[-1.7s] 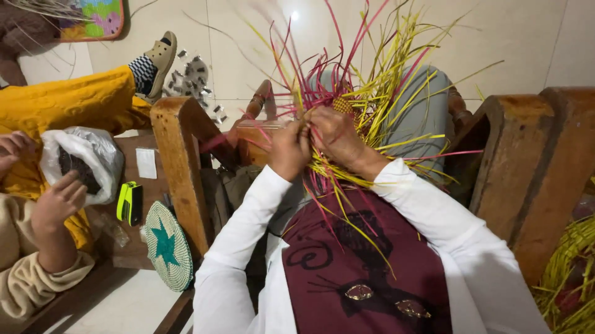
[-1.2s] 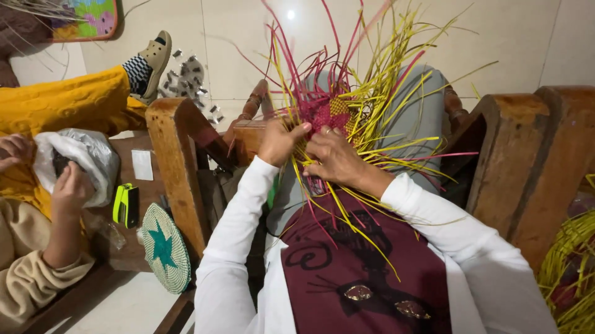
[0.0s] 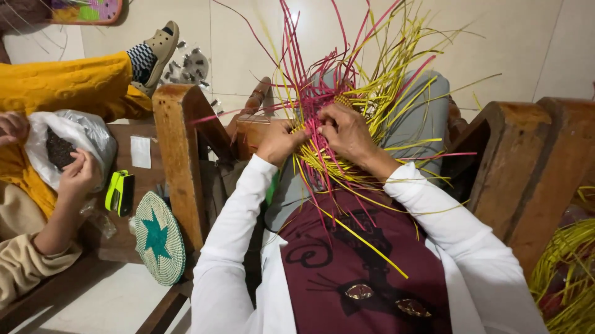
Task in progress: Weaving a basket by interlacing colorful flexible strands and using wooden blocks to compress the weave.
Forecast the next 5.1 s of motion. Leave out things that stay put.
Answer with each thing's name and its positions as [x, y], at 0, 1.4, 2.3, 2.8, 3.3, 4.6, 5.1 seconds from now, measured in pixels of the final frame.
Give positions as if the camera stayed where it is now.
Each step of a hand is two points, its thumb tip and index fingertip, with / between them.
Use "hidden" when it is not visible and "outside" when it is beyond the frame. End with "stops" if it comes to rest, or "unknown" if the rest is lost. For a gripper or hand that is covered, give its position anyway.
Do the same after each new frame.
pink and yellow woven basket piece: [325, 122] [327, 132] [326, 128] [331, 121] [329, 117] [342, 116] [425, 126]
left hand: [310, 136]/[308, 138] [312, 143]/[311, 137] [314, 142]/[310, 138] [318, 123]/[315, 126] [300, 113]/[301, 126] [329, 144]/[325, 139] [456, 224]/[470, 168]
right hand: [321, 129]/[321, 120] [309, 111]/[309, 111] [307, 112]/[309, 111] [320, 159]/[314, 160] [310, 154]/[290, 141] [335, 138]/[355, 118] [468, 111]/[433, 109]

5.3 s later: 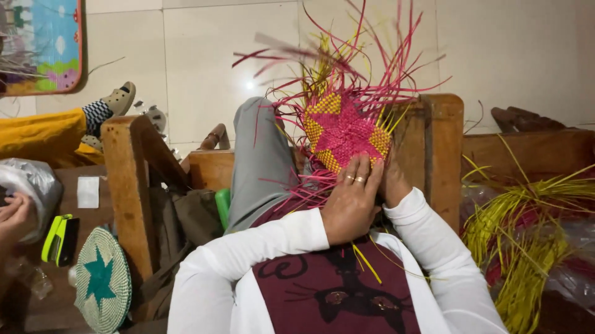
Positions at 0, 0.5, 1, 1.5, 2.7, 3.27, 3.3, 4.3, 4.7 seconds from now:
pink and yellow woven basket piece: [346, 133] [349, 133] [350, 135] [347, 135] [245, 128] [243, 142] [242, 145] [250, 134] [264, 135]
left hand: [376, 210]/[380, 161] [373, 210]/[382, 165] [374, 208]/[383, 171] [373, 203]/[381, 171] [244, 129]/[241, 129] [237, 134]/[242, 147] [235, 133]/[242, 149] [212, 130]/[201, 132] [255, 144]/[255, 144]
right hand: [373, 116]/[354, 120] [395, 141]/[379, 138] [391, 141]/[379, 133] [384, 126]/[376, 114] [243, 189]/[242, 147] [241, 189]/[245, 171] [240, 189]/[245, 172] [237, 182]/[246, 168] [273, 178]/[278, 183]

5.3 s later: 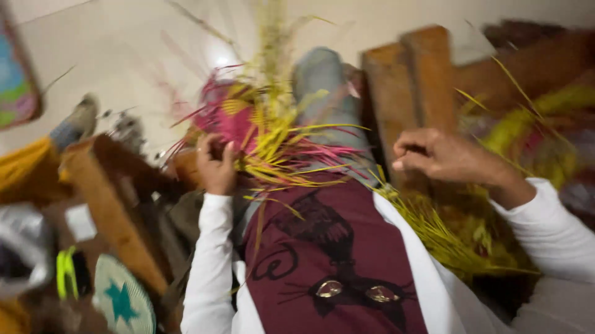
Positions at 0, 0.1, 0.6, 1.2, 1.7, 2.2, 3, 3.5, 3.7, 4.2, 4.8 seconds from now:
bundle of yellow strands: [446, 241] [446, 241] [455, 254] [457, 205] [455, 203] [452, 203] [447, 202] [447, 204] [446, 203] [419, 187] [419, 187]
left hand: [230, 146]/[220, 138] [237, 146]/[227, 140] [239, 138]/[227, 134] [378, 156]/[382, 153] [422, 150]/[423, 149] [408, 149]/[415, 141] [394, 149]/[393, 149] [403, 160]/[403, 159] [394, 148]/[393, 147] [121, 98]/[123, 95] [151, 143]/[157, 144]
right hand: [403, 165]/[407, 166] [433, 167]/[436, 165] [423, 234]/[434, 231] [434, 171]/[440, 176] [428, 167]/[419, 169] [427, 169]/[415, 167] [431, 171]/[419, 171] [427, 170]/[416, 172] [425, 171]/[418, 174] [407, 121]/[417, 114] [168, 134]/[146, 138]

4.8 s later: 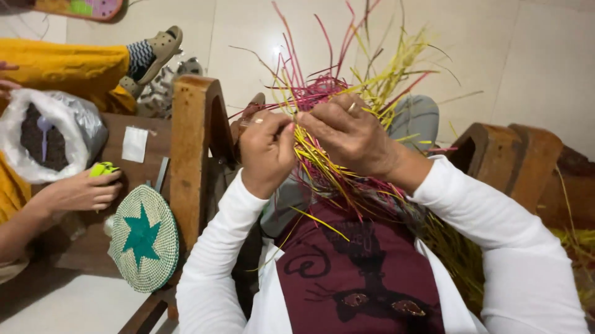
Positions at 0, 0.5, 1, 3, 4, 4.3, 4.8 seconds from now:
bundle of yellow strands: [456, 260] [456, 260] [456, 260] [456, 260] [493, 313] [488, 301] [488, 301]
yellow strand bundle with pink tie: outside outside outside outside outside [582, 246] [570, 252]
clear plastic bag: outside outside outside outside outside outside [575, 291]
single yellow strand: [296, 116] [314, 109] [348, 116] hidden hidden hidden hidden
left hand: [291, 122]/[293, 125] [312, 119]/[315, 116] [311, 156]/[319, 161] [499, 284]/[524, 258] [470, 258]/[493, 257] [492, 248]/[510, 248] [420, 166]/[436, 142]
right hand: [315, 123]/[296, 118] [320, 108]/[317, 113] [372, 84]/[378, 82] outside [499, 234]/[499, 243] [485, 255]/[489, 255] [483, 258]/[485, 251]

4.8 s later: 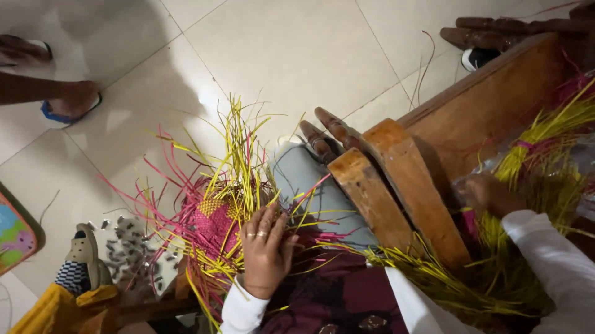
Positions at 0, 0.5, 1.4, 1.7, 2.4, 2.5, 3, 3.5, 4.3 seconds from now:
bundle of yellow strands: [451, 292] [451, 292] [467, 297] [440, 240] [427, 248] [426, 248] [421, 252] [438, 271] [472, 290]
yellow strand bundle with pink tie: [523, 146] [536, 144] [531, 154] [541, 157] [562, 135] [557, 135] [572, 179] [577, 183] [577, 183]
clear plastic bag: [562, 172] outside outside outside outside outside outside outside outside
left hand: [297, 235]/[287, 213] [315, 249]/[313, 229] [425, 286]/[434, 276] [353, 227]/[367, 222] [329, 241]/[345, 229] [329, 240]/[345, 230] [324, 238]/[341, 230] [336, 255]/[353, 229] [371, 260]/[377, 261]
right hand: [464, 197]/[462, 189] [474, 179]/[496, 155] [467, 182]/[502, 151] [476, 181]/[511, 156] [459, 134]/[480, 107] [452, 132]/[470, 104] [484, 173]/[511, 168] [491, 162]/[497, 137] [449, 262]/[446, 260]

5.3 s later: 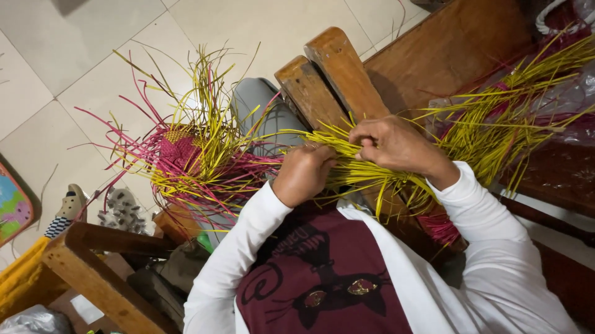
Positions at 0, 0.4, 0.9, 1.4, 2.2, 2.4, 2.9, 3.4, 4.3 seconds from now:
bundle of yellow strands: [395, 174] [393, 175] [392, 177] [391, 176] [365, 183] stops
single yellow strand: hidden hidden hidden hidden hidden [219, 79] [239, 105] [206, 177] [190, 158]
left hand: [334, 164]/[332, 158] [329, 155]/[332, 149] [333, 156]/[334, 156] [318, 158]/[322, 162] [41, 260]/[32, 267] [194, 211]/[192, 203] [189, 215]/[193, 213] [198, 221]/[206, 219] [170, 196]/[172, 186]
right hand: [359, 157]/[351, 144] [358, 161]/[354, 150] [360, 163]/[353, 150] [361, 163]/[356, 152] [315, 144]/[304, 121] [212, 192]/[179, 183] [186, 204]/[177, 204] [218, 130]/[218, 128] [211, 133]/[216, 143]

